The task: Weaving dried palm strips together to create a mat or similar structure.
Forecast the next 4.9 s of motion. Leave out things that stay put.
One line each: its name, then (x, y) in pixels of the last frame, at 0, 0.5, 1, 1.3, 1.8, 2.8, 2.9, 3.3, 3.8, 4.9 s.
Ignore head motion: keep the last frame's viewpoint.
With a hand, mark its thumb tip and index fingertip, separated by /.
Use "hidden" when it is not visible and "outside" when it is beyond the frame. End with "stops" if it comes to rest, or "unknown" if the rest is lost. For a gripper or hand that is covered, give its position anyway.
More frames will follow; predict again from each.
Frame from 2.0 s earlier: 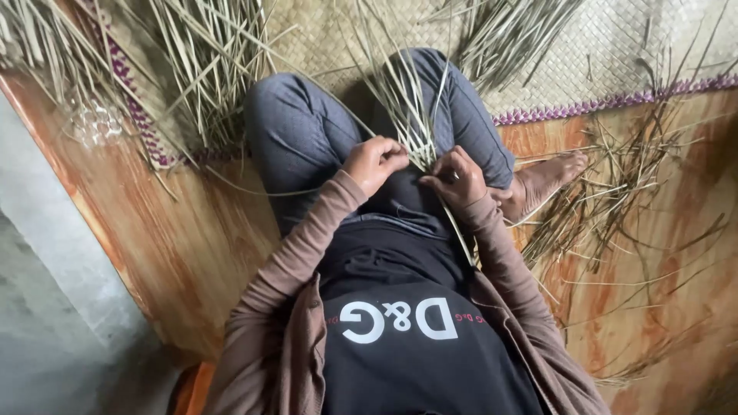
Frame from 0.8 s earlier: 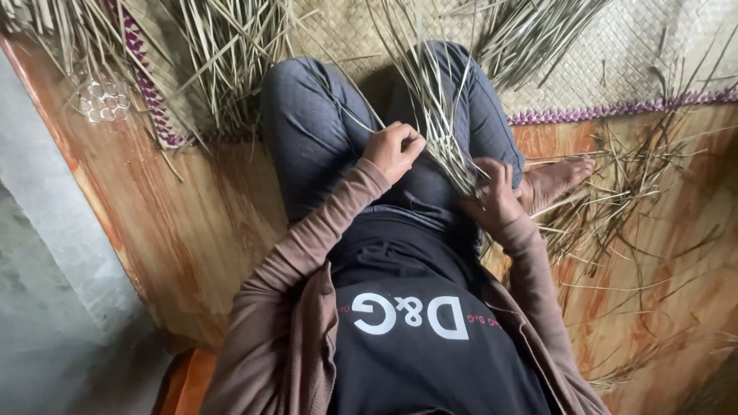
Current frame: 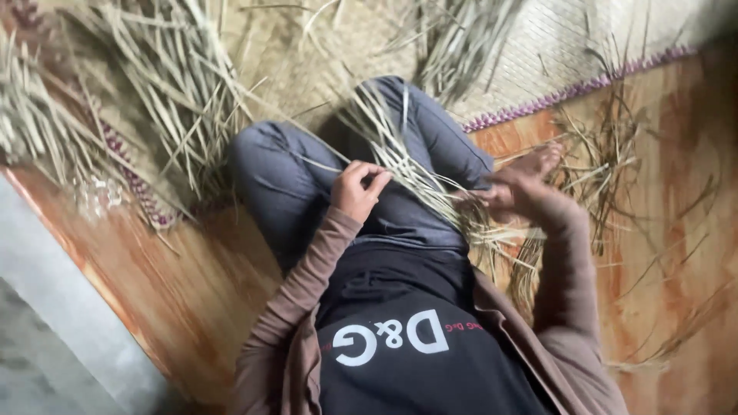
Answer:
bundle of long loose palm strips: (467, 40) (467, 40) (467, 40) (467, 40) (467, 40) (467, 40) outside (513, 9) (509, 25) outside
left hand: (389, 175)/(385, 173) (375, 183)/(369, 185) (369, 189)/(365, 176) (346, 186)/(349, 179) (333, 181)/(340, 177) (336, 179)/(348, 180) (335, 180)/(347, 180) (334, 181)/(344, 181) (337, 180)/(338, 186) (340, 177)/(341, 183)
right hand: (512, 172)/(549, 164) (472, 126)/(473, 117) (444, 90)/(443, 88) (460, 72)/(457, 67) (473, 106)/(479, 102) (403, 53)/(403, 43) (411, 64)/(408, 48) (471, 100)/(470, 87) (427, 115)/(434, 123) (457, 98)/(456, 100)

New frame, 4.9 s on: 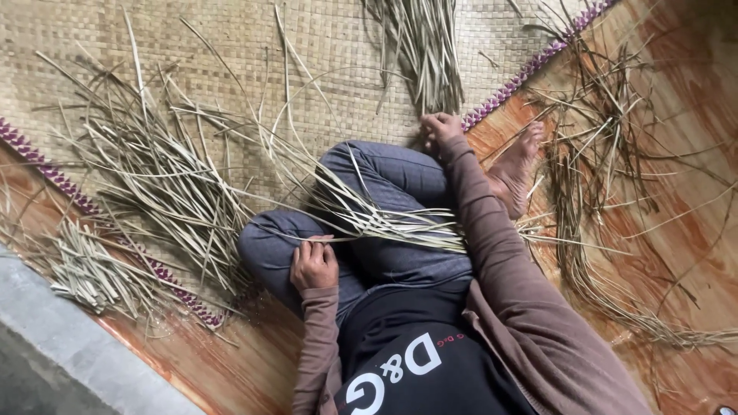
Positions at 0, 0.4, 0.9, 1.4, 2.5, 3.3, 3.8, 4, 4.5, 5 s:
single long palm strip: hidden hidden hidden hidden (441, 152) (350, 285) (344, 212) (356, 200) (330, 234) (309, 243)
left hand: (324, 242)/(327, 247) (324, 241)/(327, 248) (327, 240)/(329, 247) (327, 234)/(329, 242) (334, 247)/(335, 246) (349, 287)/(350, 288) (242, 304)/(242, 303) (238, 300)/(238, 299) (320, 252)/(316, 251) (252, 275)/(253, 276)
right hand: (421, 118)/(423, 119) (421, 127)/(422, 119) (421, 125)/(428, 114) (426, 75)/(449, 54) (433, 142)/(433, 140) (351, 296)/(356, 284) (445, 128)/(452, 125) (489, 98)/(499, 96) (346, 230)/(337, 222) (362, 221)/(365, 220)

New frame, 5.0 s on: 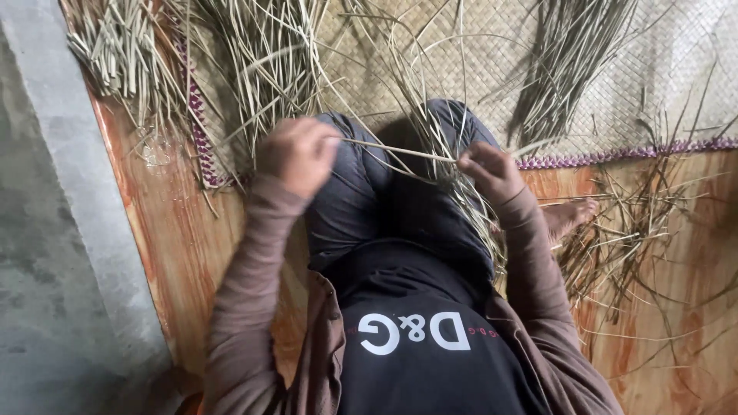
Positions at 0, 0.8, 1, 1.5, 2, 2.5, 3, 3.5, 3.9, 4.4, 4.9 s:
single long palm strip: (404, 151) (301, 145) (437, 171) (431, 172) (432, 168) (425, 158) (425, 162) (444, 171) (401, 168) (305, 165) (277, 167)
left hand: (329, 139)/(332, 140) (111, 151)/(106, 139) (286, 150)/(282, 145) (429, 177)/(428, 171) (419, 176)/(422, 173) (380, 173)/(380, 171) (391, 172)/(389, 171) (437, 173)/(434, 170) (364, 166)/(364, 168) (165, 162)/(164, 159) (94, 153)/(107, 154)
right hand: (459, 167)/(459, 168) (478, 163)/(480, 160) (452, 168)/(456, 166) (435, 178)/(434, 172) (455, 155)/(450, 155) (483, 143)/(479, 147) (603, 148)/(602, 149) (448, 166)/(458, 152) (455, 168)/(460, 167) (449, 167)/(452, 166) (445, 169)/(450, 164)

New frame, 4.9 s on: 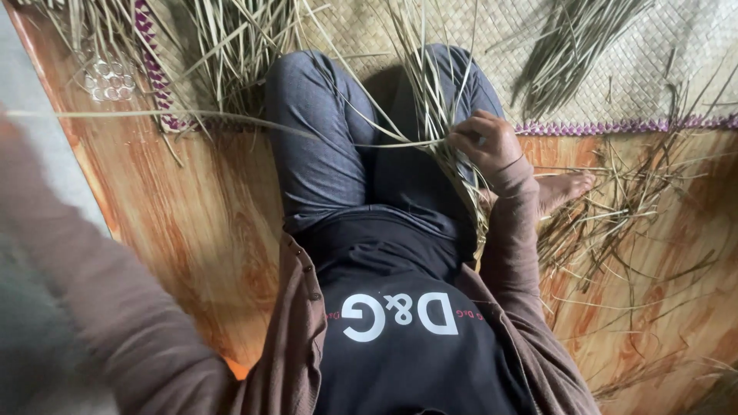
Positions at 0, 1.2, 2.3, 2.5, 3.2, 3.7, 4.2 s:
partly woven palm strip piece: (442, 150) (442, 150) (426, 145) (426, 146) (439, 152) (435, 151) (433, 148)
single long palm strip: (254, 121) (360, 146) (413, 142) (417, 142) (416, 150) (425, 146) (425, 143)
left hand: outside/(18, 78) (422, 142)/(423, 141) (416, 142)/(417, 142) (416, 143)/(417, 142) (417, 149)/(416, 151) (417, 148)/(414, 155) (422, 146)/(419, 150)
right hand: (448, 143)/(453, 138) (448, 137)/(454, 130) (475, 114)/(477, 110) (445, 130)/(446, 121) (519, 110)/(515, 115) outside (570, 120)/(568, 87)

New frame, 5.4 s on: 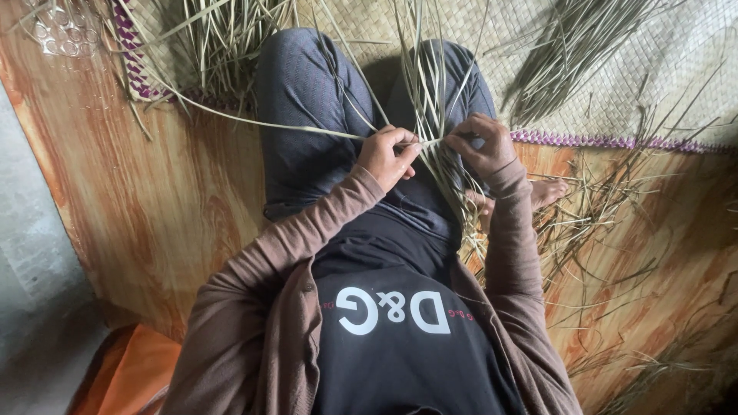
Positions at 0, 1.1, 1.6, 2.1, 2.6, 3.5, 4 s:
right hand: (446, 143)/(452, 139) (444, 141)/(447, 136) (424, 129)/(426, 124) (426, 164)/(429, 162) (440, 165)/(446, 163) (427, 138)/(432, 131) (431, 126)/(434, 132)

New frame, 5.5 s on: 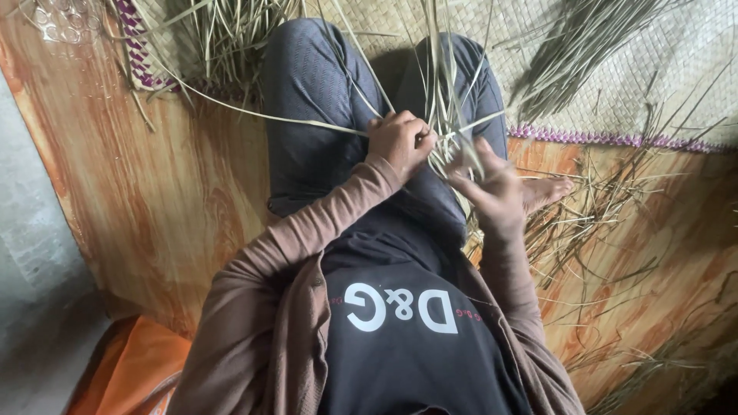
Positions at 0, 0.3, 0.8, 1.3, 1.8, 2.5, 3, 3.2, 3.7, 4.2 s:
right hand: (448, 172)/(454, 167) (440, 156)/(448, 149) (440, 154)/(449, 151) (445, 115)/(453, 114) (443, 135)/(456, 131) (446, 169)/(451, 159) (440, 163)/(449, 160) (446, 165)/(455, 161) (449, 124)/(456, 116) (432, 126)/(439, 125)

